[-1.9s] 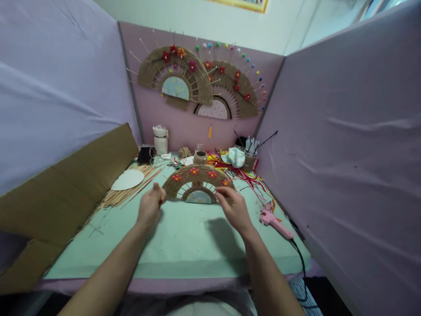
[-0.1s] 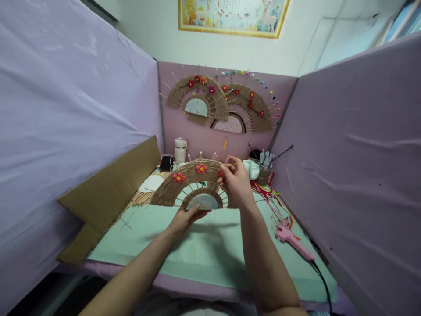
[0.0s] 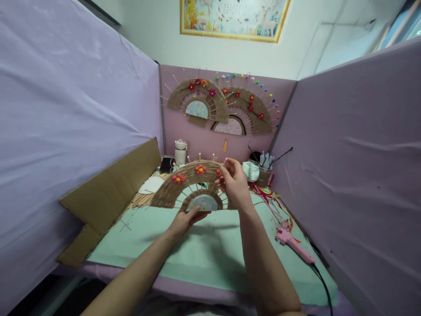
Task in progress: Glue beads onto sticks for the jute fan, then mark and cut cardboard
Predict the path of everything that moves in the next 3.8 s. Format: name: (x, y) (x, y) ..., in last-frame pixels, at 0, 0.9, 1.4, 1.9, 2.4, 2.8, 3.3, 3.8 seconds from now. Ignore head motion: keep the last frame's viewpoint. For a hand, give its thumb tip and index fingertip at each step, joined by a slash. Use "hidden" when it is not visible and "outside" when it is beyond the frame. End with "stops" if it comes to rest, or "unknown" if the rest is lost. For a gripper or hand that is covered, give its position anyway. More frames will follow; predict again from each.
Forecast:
jute fan with five red flowers: (197, 185) (195, 182) (187, 178) (186, 181) (188, 178) (191, 179) (207, 184) (238, 182)
left hand: (200, 205)/(200, 199) (186, 198)/(192, 198) (186, 198)/(189, 192) (188, 200)/(191, 196) (183, 196)/(186, 191) (183, 197)/(189, 193) (200, 215)/(206, 207) (212, 234)/(214, 221)
right hand: (220, 167)/(224, 159) (198, 205)/(197, 209) (198, 197)/(197, 197) (198, 197)/(199, 199) (197, 199)/(197, 197) (193, 203)/(192, 200) (210, 207)/(208, 205) (241, 212)/(240, 210)

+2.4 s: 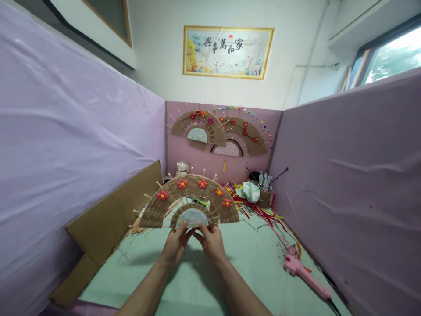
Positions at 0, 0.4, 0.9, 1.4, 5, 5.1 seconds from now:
jute fan with five red flowers: (191, 200) (193, 202) (209, 206) (239, 204) hidden hidden
left hand: (186, 220)/(189, 215) (186, 221)/(192, 216) (203, 240)/(209, 231) (215, 262)/(218, 247) unknown
right hand: (200, 222)/(200, 220) (196, 227)/(195, 224) (213, 231)/(211, 229) (244, 235)/(243, 234) unknown

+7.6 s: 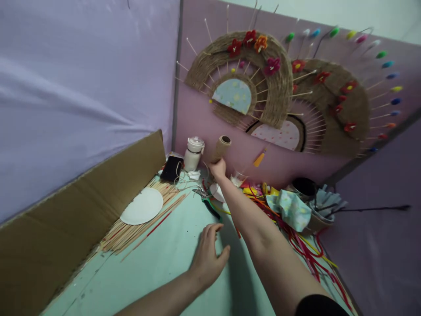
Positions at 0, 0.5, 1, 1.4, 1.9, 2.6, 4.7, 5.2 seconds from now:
tall spool of jute twine: (221, 151) (209, 154) (211, 160) stops
long cardboard sheet: (82, 215) (82, 215) (82, 215) (82, 215) (82, 215) (82, 215) hidden (162, 254)
left hand: (224, 247)/(224, 227) (223, 251)/(226, 232) (224, 248)/(226, 236) (220, 234)/(220, 233) (204, 213)/(207, 208) (205, 217)/(208, 210) unknown
right hand: (206, 161)/(212, 158) (202, 168)/(209, 167) (209, 170)/(216, 165) (224, 200)/(222, 194) (209, 207)/(205, 207) (218, 205)/(214, 208) (181, 231)/(178, 230) (276, 283)/(255, 272)

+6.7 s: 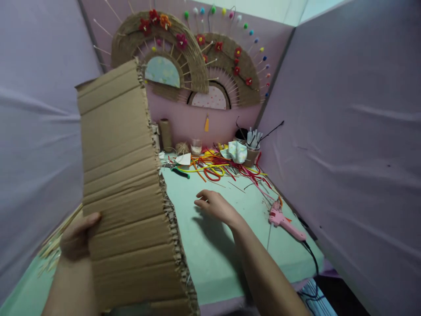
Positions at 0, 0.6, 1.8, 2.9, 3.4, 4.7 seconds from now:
long cardboard sheet: (128, 197) (130, 204) (151, 153) (154, 170) hidden (144, 191)
scissors with red and yellow handles: hidden hidden (256, 203) (235, 211) stops
left hand: (106, 212)/(113, 195) (102, 209)/(111, 196) (146, 168)/(146, 163) (181, 187)/(177, 183) unknown
right hand: (196, 198)/(196, 197) (210, 172)/(212, 169) (249, 204)/(245, 202) (236, 208)/(219, 209) (230, 209)/(221, 213) (234, 200)/(227, 214)

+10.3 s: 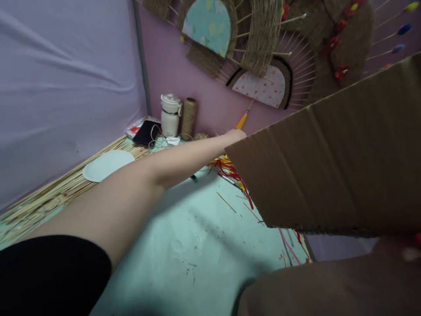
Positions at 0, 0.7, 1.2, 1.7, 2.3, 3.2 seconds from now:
long cardboard sheet: hidden hidden hidden hidden (137, 288) (173, 289)
scissors with red and yellow handles: hidden hidden hidden hidden (199, 229) (225, 240)

